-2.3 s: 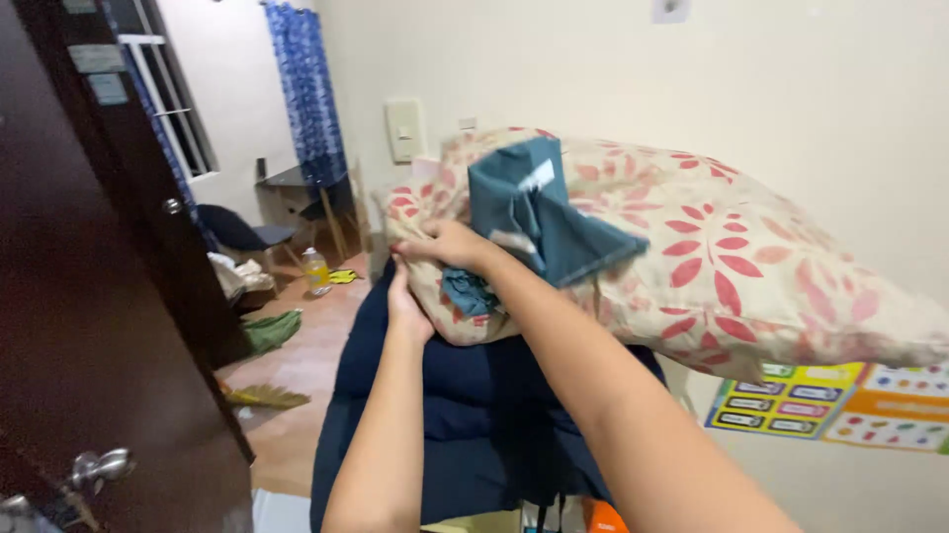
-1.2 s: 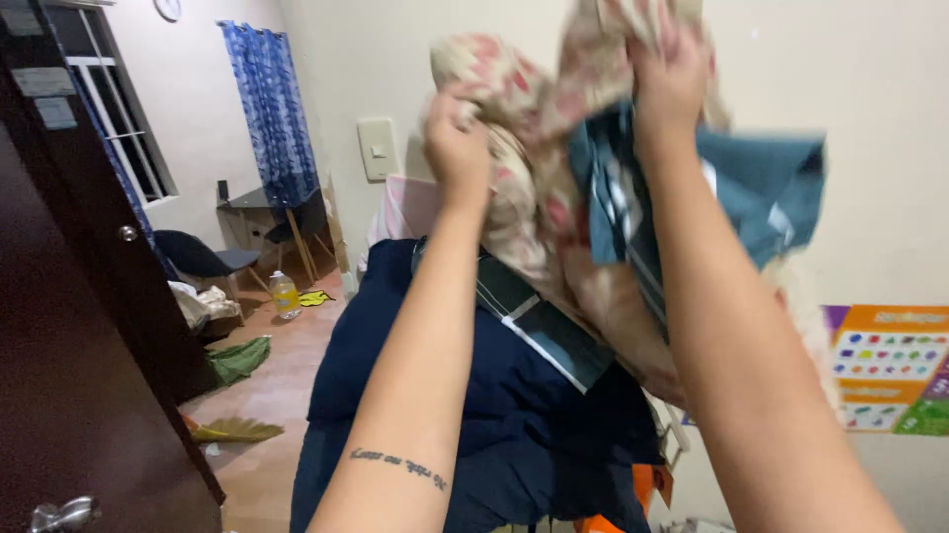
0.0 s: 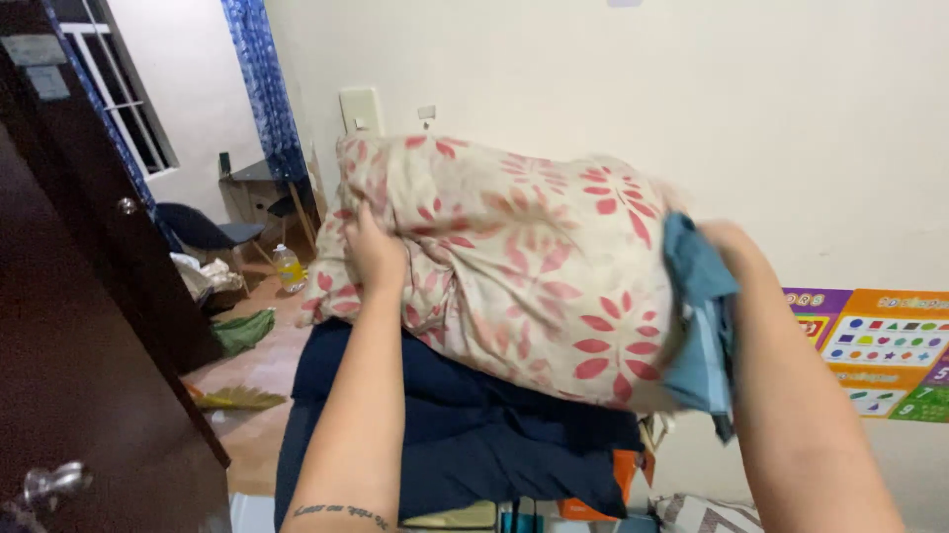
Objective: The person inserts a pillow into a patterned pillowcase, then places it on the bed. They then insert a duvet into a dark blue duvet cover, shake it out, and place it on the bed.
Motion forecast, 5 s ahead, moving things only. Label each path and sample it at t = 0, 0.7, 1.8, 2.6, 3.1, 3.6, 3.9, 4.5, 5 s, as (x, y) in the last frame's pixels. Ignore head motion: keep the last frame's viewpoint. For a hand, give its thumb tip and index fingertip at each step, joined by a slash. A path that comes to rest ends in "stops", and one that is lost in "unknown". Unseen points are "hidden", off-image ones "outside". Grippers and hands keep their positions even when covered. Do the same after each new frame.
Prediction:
teal pillowcase with white lines: (700, 318) (623, 318) (604, 313) (632, 377) (630, 498) outside outside outside outside
cream pillow with red leaf print: (512, 266) (505, 190) (465, 241) (485, 247) (520, 289) stops
cream pillow with red leaf print: (338, 281) (645, 326) stops
left hand: (386, 229)/(363, 191) (499, 264)/(453, 225) (510, 230)/(479, 178) (640, 286)/(609, 245) (626, 409)/(620, 402) (658, 502)/(658, 488) (681, 523)/(688, 510) outside outside/(691, 531)
right hand: (709, 139)/(724, 151) (599, 165)/(619, 179) (616, 157)/(623, 175) (690, 216)/(664, 239) (719, 480)/(714, 459) outside outside outside outside

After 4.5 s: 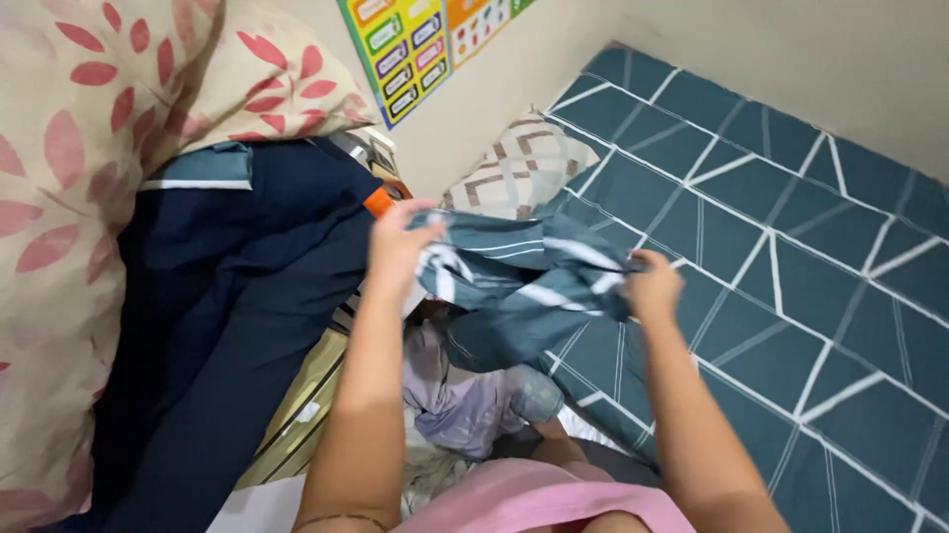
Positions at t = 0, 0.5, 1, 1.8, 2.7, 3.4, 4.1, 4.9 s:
teal pillowcase with white lines: (522, 284) (558, 295) (646, 249) (730, 245) (690, 264) (641, 248) (493, 251) (403, 295)
left hand: (440, 228)/(433, 208) (425, 207)/(426, 200) (653, 283)/(609, 225) (722, 311)/(720, 276) (669, 277)/(639, 247) (594, 221)/(585, 209) (366, 292)/(366, 293) (251, 360)/(258, 332)
right hand: (636, 278)/(637, 254) (711, 282)/(708, 262) (703, 237)/(666, 229) (760, 213)/(730, 201) (719, 231)/(710, 217) (699, 251)/(702, 224) (589, 155)/(567, 130) (485, 162)/(478, 160)

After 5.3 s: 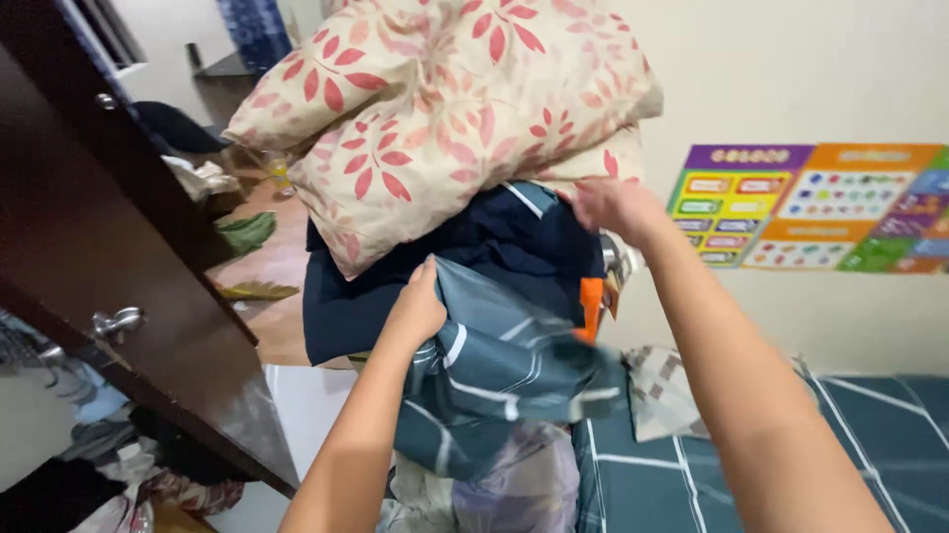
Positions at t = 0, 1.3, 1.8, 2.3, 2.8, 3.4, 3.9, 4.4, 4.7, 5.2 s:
teal pillowcase with white lines: (497, 363) (508, 377) (487, 412) (427, 450) (396, 488) (400, 491) (424, 436) (487, 414) (531, 383) (587, 376)
cream pillow with red leaf print: (437, 104) (741, 213) (657, 338) (587, 333) (557, 408) outside (563, 519) outside outside outside
left hand: (430, 302)/(428, 254) (469, 296)/(471, 262) (486, 318)/(487, 288) (414, 361)/(398, 321) (395, 389)/(391, 344) (437, 413)/(451, 348) (515, 393)/(506, 337) (587, 423)/(603, 393) (572, 468)/(572, 414) (562, 414)/(538, 385)
right hand: (598, 200)/(597, 196) (806, 224)/(777, 179) (753, 284)/(729, 215) (670, 316)/(650, 248) (613, 393)/(605, 328) (527, 489)/(503, 463) (537, 460)/(529, 396) (532, 445)/(515, 399) (535, 386)/(524, 348) (590, 446)/(571, 406)

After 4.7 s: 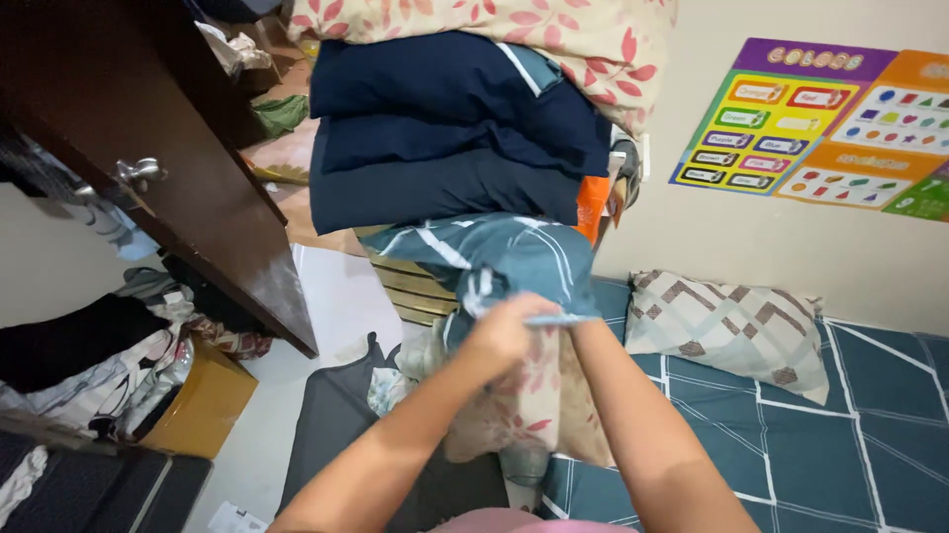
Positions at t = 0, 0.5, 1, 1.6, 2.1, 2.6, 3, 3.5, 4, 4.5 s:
teal pillowcase with white lines: (512, 266) (568, 267) (578, 261) (580, 251) (564, 303) (541, 328) (597, 400) (456, 395) (521, 392) (516, 365)
cream pillow with red leaf print: (526, 400) (570, 410) (649, 384) (586, 380) (551, 417) (548, 430) (552, 450) (552, 345) (540, 295) (497, 292)
left hand: (536, 342)/(544, 295) (540, 301)/(521, 272) (579, 285)/(555, 273) (549, 321)/(547, 312) (495, 332)/(492, 323) (458, 368)/(457, 355) (471, 364)/(475, 363) (456, 338)/(469, 338) (422, 316)/(441, 312) (402, 303)/(408, 298)
right hand: (516, 271)/(512, 236) (557, 326)/(547, 292) (744, 357)/(699, 345) (664, 370)/(648, 376) (652, 353)/(643, 362) (639, 381)/(631, 389) (624, 404)/(609, 406) (659, 344)/(646, 344) (666, 294)/(657, 287) (694, 256)/(682, 258)

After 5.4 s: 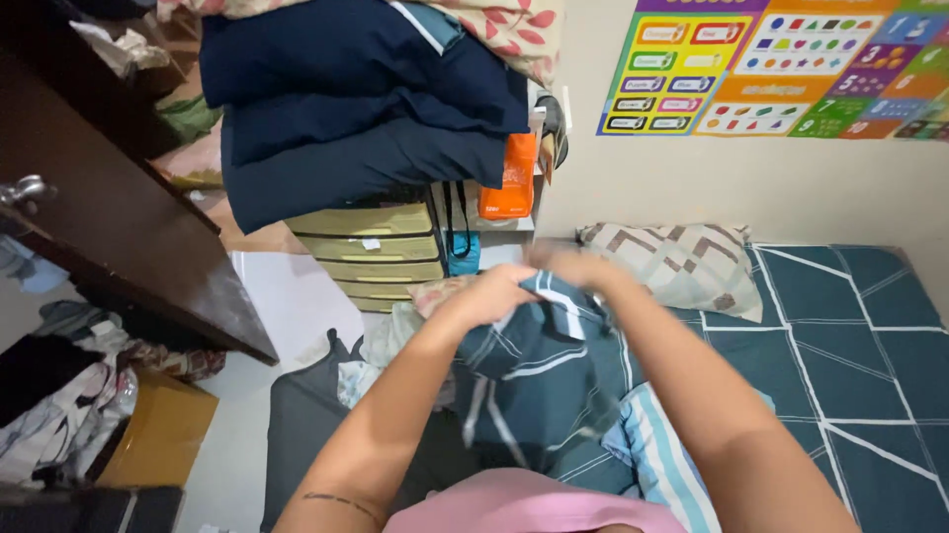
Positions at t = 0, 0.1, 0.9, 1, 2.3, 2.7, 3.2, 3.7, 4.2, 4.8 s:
teal pillowcase with white lines: (534, 370) (522, 367) (540, 378) (545, 361) (579, 340) (571, 365) (554, 352) (533, 313) (552, 296) (649, 280)
cream pillow with red leaf print: (442, 296) (431, 288) (531, 292) (529, 285) (560, 248) (602, 282) (601, 290) (535, 306) (552, 296) (649, 280)
left hand: (541, 296)/(544, 292) (532, 288)/(533, 282) (449, 362)/(455, 346) (473, 339)/(473, 335) (567, 277)/(578, 308) (553, 338)/(541, 353) (537, 273)/(525, 272) (540, 218)/(555, 203) (509, 275)/(501, 250) (561, 197)/(568, 205)
right hand: (537, 262)/(520, 257) (530, 298)/(512, 296) (563, 312)/(546, 300) (573, 307)/(551, 285) (597, 281)/(589, 290) (638, 255)/(625, 258) (610, 291)/(597, 288) (548, 245)/(535, 251) (589, 258)/(567, 260) (734, 283)/(698, 274)

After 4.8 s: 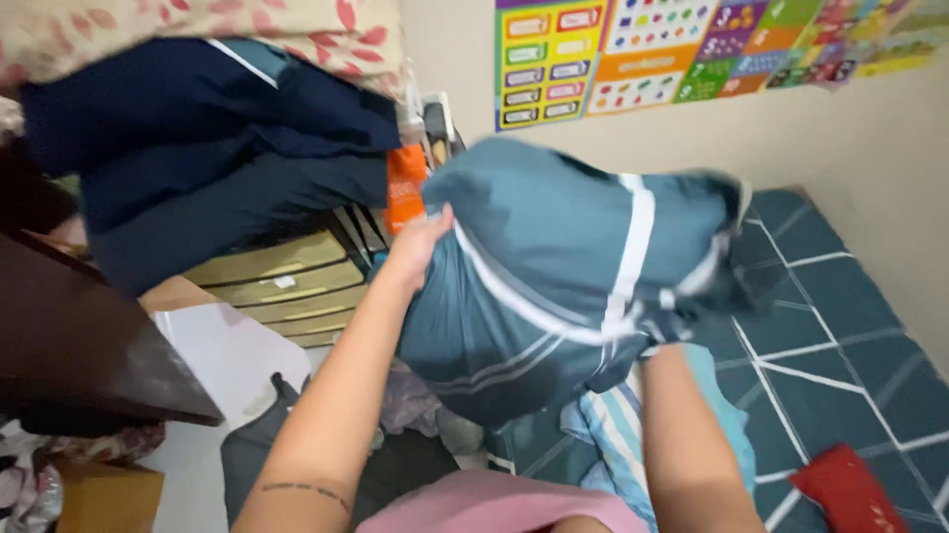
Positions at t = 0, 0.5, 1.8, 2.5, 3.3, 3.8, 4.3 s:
teal pillowcase with white lines: (556, 274) (553, 279) (595, 383) (588, 324) (561, 355) (590, 349) (667, 269)
cream pillow with red leaf print: (556, 274) (553, 279) (595, 383) (588, 324) (561, 355) (590, 349) (667, 269)
left hand: (448, 211)/(461, 217) (531, 179)/(542, 186) (574, 307)/(589, 318) (624, 262)/(600, 236) (429, 282)/(424, 253) (496, 326)/(511, 350) (667, 233)/(674, 243)
right hand: (638, 260)/(606, 256) (634, 338)/(605, 329) (636, 418)/(612, 395) (570, 443)/(563, 437) (621, 370)/(608, 355) (628, 364)/(613, 350) (704, 312)/(687, 304)

